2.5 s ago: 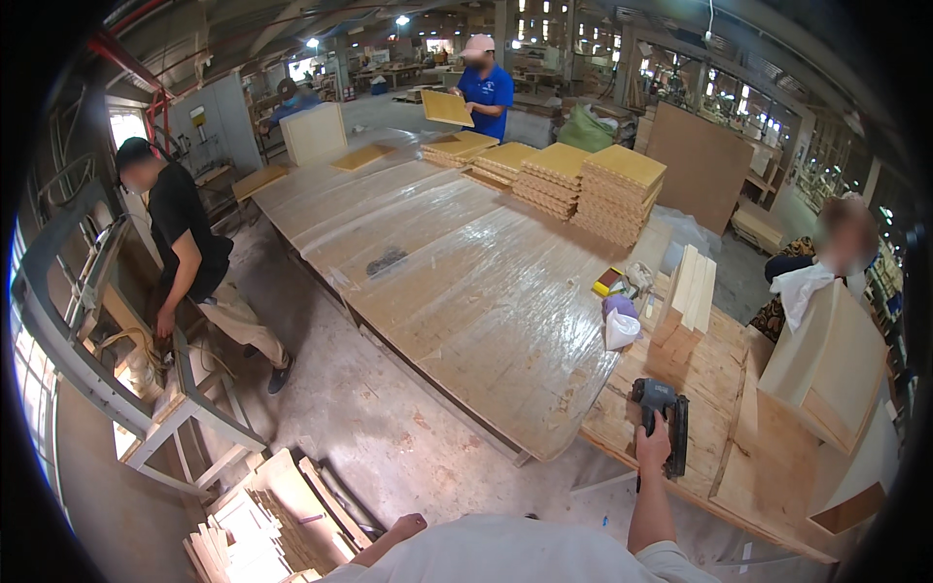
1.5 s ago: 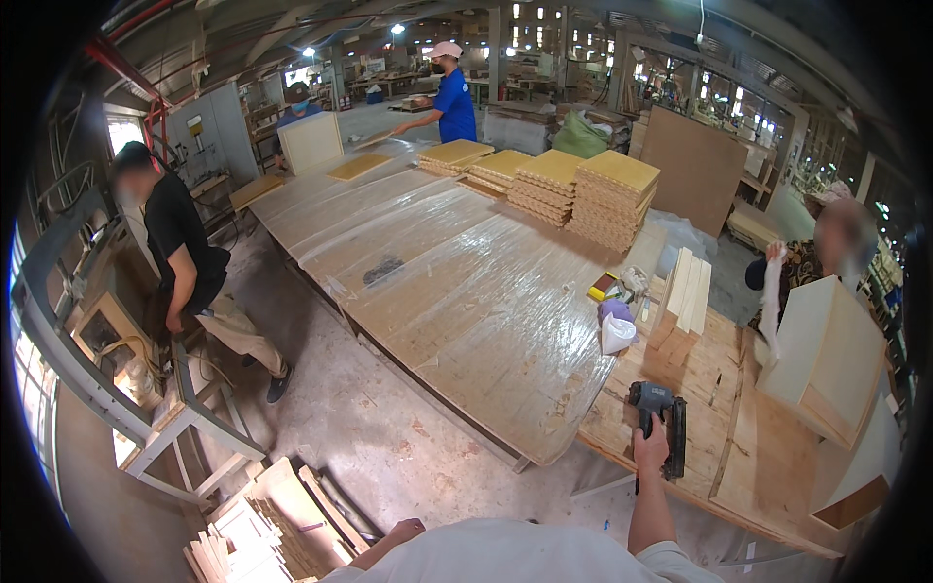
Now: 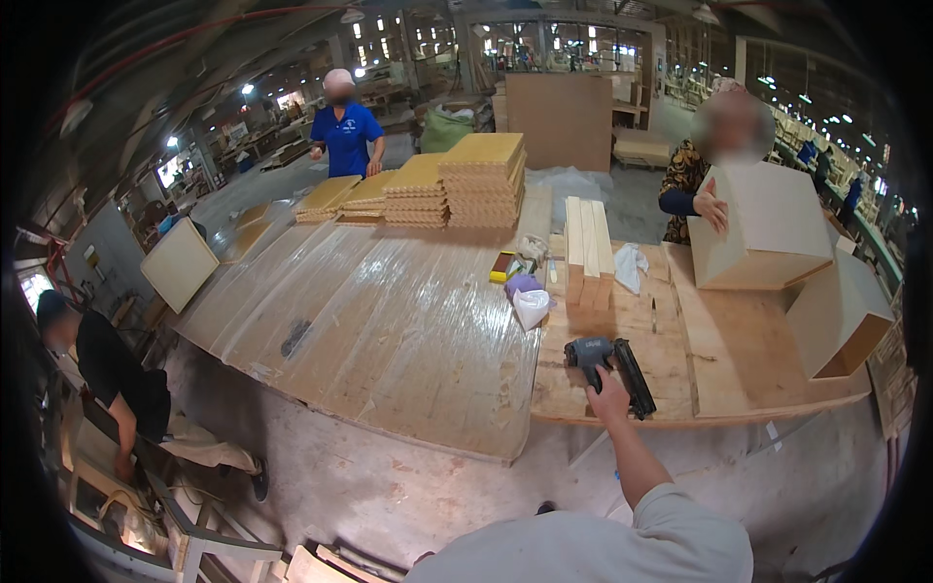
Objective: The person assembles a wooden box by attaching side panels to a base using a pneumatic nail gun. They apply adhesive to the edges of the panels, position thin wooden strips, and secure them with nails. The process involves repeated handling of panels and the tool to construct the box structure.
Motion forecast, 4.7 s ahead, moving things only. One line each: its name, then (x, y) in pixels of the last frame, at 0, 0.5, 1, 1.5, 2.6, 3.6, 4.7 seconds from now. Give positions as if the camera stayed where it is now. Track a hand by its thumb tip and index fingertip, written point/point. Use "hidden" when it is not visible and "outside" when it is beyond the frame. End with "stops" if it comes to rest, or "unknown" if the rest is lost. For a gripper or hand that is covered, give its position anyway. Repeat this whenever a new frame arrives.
gray and black pneumatic nail gun: (606, 366) (605, 363) (603, 364) (587, 369) (589, 369) (582, 355) (539, 251)
pale wooden drawer box with dovetail joints: hidden (158, 375) (158, 375) (158, 375) (292, 298) (395, 301) (362, 321)
left hand: (446, 538)/(444, 540) (448, 551)/(446, 554) (459, 529)/(457, 532) (515, 445)/(511, 443) (315, 396)/(294, 392) (426, 422)/(415, 408) (405, 438)/(397, 421)
right hand: (590, 387)/(599, 365) (591, 388)/(599, 364) (588, 391)/(594, 366) (585, 398)/(582, 374) (590, 398)/(593, 362) (577, 381)/(579, 349) (551, 241)/(536, 239)

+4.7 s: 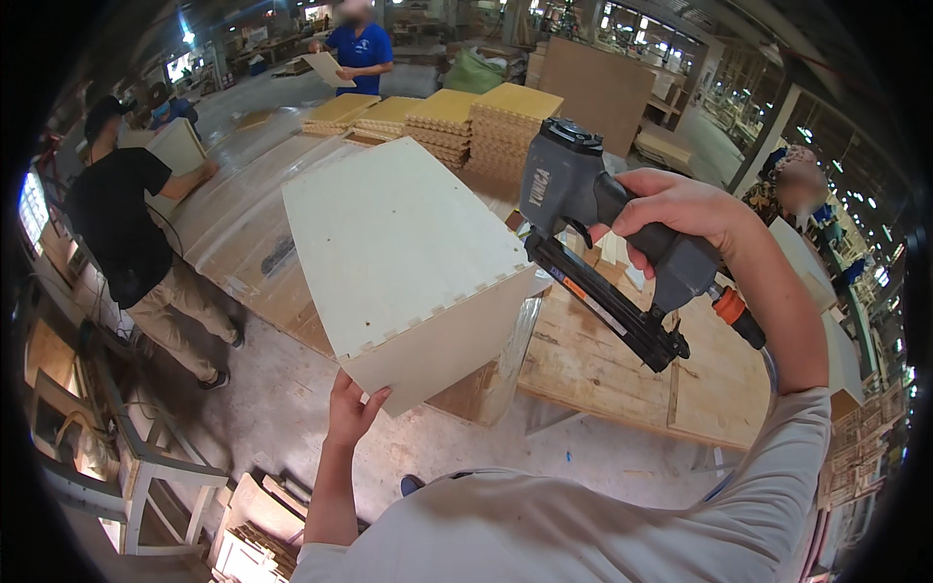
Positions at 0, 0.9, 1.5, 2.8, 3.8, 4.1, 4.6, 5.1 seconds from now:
gray and black pneumatic nail gun: (605, 233) (556, 236) (513, 242) (579, 268) (621, 369) (620, 372) (616, 347) (602, 350)
pale wooden drawer box with dovetail joints: (408, 270) (389, 266) (377, 270) (386, 263) (423, 262) (398, 276) (391, 285) (402, 289)
left hand: (388, 391)/(383, 371) (388, 388)/(384, 369) (392, 388)/(387, 367) (393, 398)/(384, 386) (296, 224)/(300, 225) (253, 281)/(258, 278) (251, 274)/(255, 284) (455, 375)/(388, 333)
right hand: (626, 228)/(602, 219) (585, 238)/(561, 232) (552, 257)/(531, 244) (603, 302)/(588, 272) (616, 369)/(622, 365) (618, 374)/(625, 367) (617, 358)/(623, 335) (578, 319)/(586, 302)

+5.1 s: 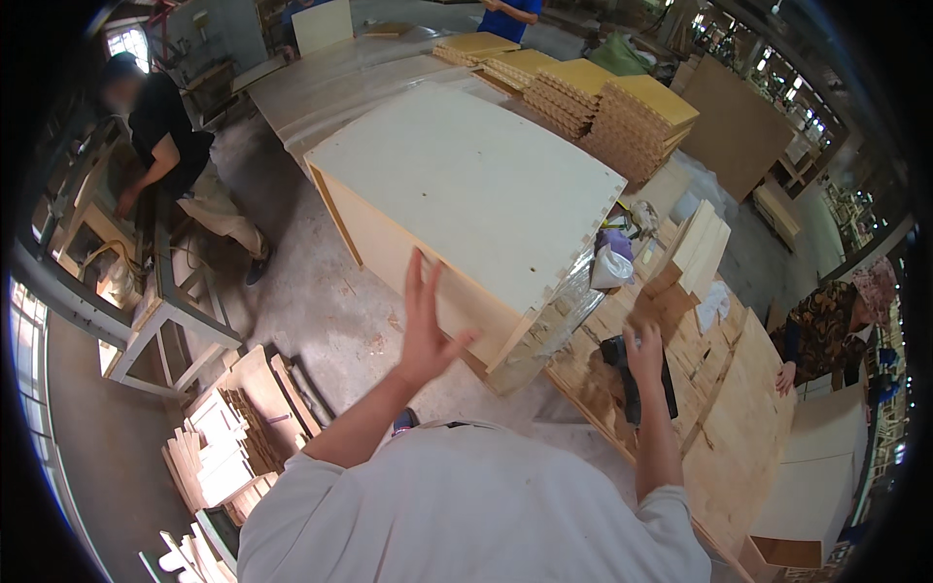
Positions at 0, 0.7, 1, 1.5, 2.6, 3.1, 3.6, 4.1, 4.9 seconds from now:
gray and black pneumatic nail gun: (636, 372) (618, 373) (618, 373) (618, 373) (618, 373) (618, 373) (650, 360) (662, 364) (711, 263)
pale wooden drawer box with dovetail joints: (464, 222) (454, 241) (443, 242) (452, 231) (506, 237) (435, 201) (521, 225) (524, 222) (522, 229)
left hand: (483, 328)/(435, 260) (384, 358)/(378, 332) (384, 362)/(373, 334) (401, 359)/(375, 325) (387, 175)/(404, 175) (375, 324)/(352, 298) (547, 402)/(574, 370) (433, 306)/(403, 283) (449, 330)/(427, 312)
right hand: (627, 330)/(642, 318) (550, 276)/(524, 272) (459, 252)/(440, 252) (508, 214)/(490, 208) (565, 395)/(560, 370) (622, 205)/(606, 198) (621, 379)/(645, 365) (643, 374)/(652, 357) (739, 288)/(728, 285)

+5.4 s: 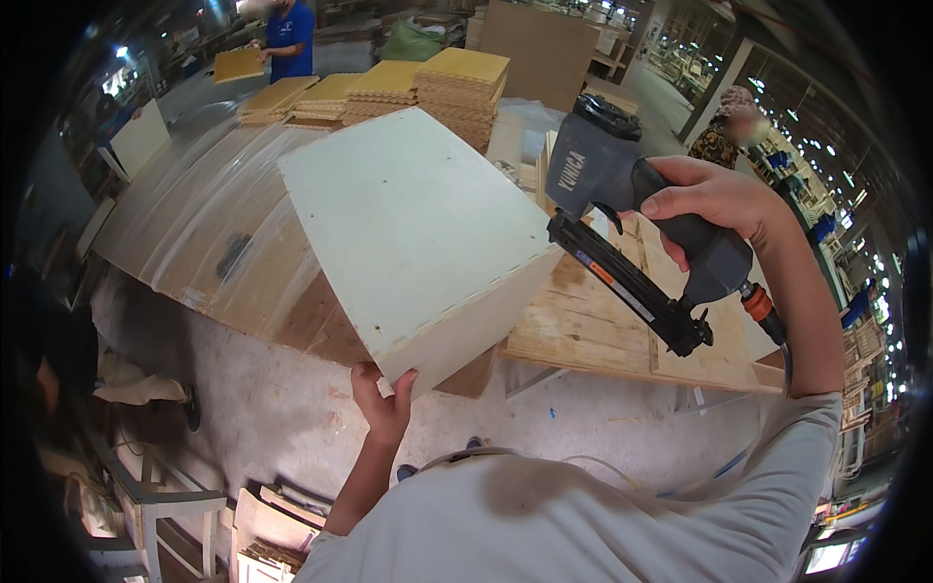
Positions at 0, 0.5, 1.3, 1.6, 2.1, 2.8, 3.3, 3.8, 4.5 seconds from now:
gray and black pneumatic nail gun: (636, 216) (596, 228) (542, 242) (472, 258) (492, 275) (594, 331) (583, 326) (593, 314) (625, 200)
pale wooden drawer box with dovetail joints: (417, 245) (411, 241) (401, 247) (389, 247) (393, 251) (431, 219) (338, 207) (337, 219) (395, 254)
left hand: (413, 371)/(387, 369) (418, 368)/(391, 368) (423, 369)/(395, 369) (426, 369)/(397, 369) (419, 375)/(401, 365) (356, 251)/(355, 234) (268, 221)/(290, 215) (363, 272)/(358, 263) (299, 239)/(317, 233)
right hand: (646, 210)/(634, 210) (614, 229)/(602, 228) (574, 255)/(562, 247) (529, 284)/(513, 269) (540, 310)/(521, 279) (587, 326)/(589, 317) (574, 318)/(581, 312) (586, 307)/(589, 305) (622, 161)/(619, 171)

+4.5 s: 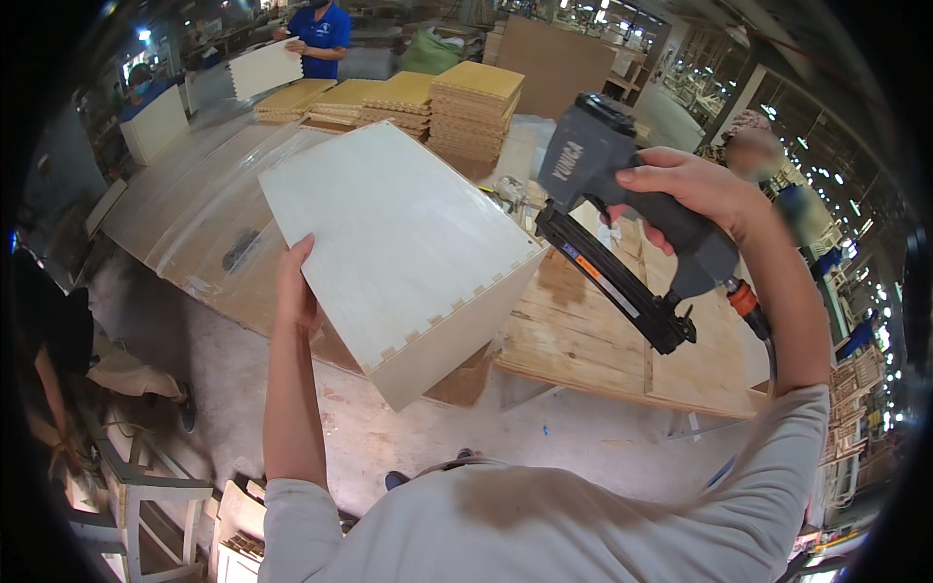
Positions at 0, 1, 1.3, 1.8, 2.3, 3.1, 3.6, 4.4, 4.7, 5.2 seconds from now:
gray and black pneumatic nail gun: (624, 216) (570, 228) (564, 234) (469, 271) (563, 265) (583, 348) (593, 355) (629, 286) (615, 220) (605, 221)
pale wooden drawer box with dovetail joints: (401, 259) (393, 257) (394, 258) (368, 264) (387, 261) (336, 239) (385, 244) (399, 254) stops
left hand: (309, 236)/(327, 233) (311, 228)/(333, 227) (313, 225)/(332, 223) (321, 223)/(343, 224) (328, 224)/(355, 225) (343, 174)/(350, 165) (260, 251)/(274, 237) (381, 370)/(331, 354) (381, 381)/(342, 365) (381, 380)/(349, 365)
right hand: (623, 178)/(621, 189) (575, 212)/(577, 224) (561, 220)/(572, 234) (469, 273)/(498, 287) (576, 252)/(572, 251) (579, 331)/(581, 335) (595, 337)/(597, 341) (640, 264)/(636, 266) (613, 180)/(611, 193) (595, 188)/(599, 202)

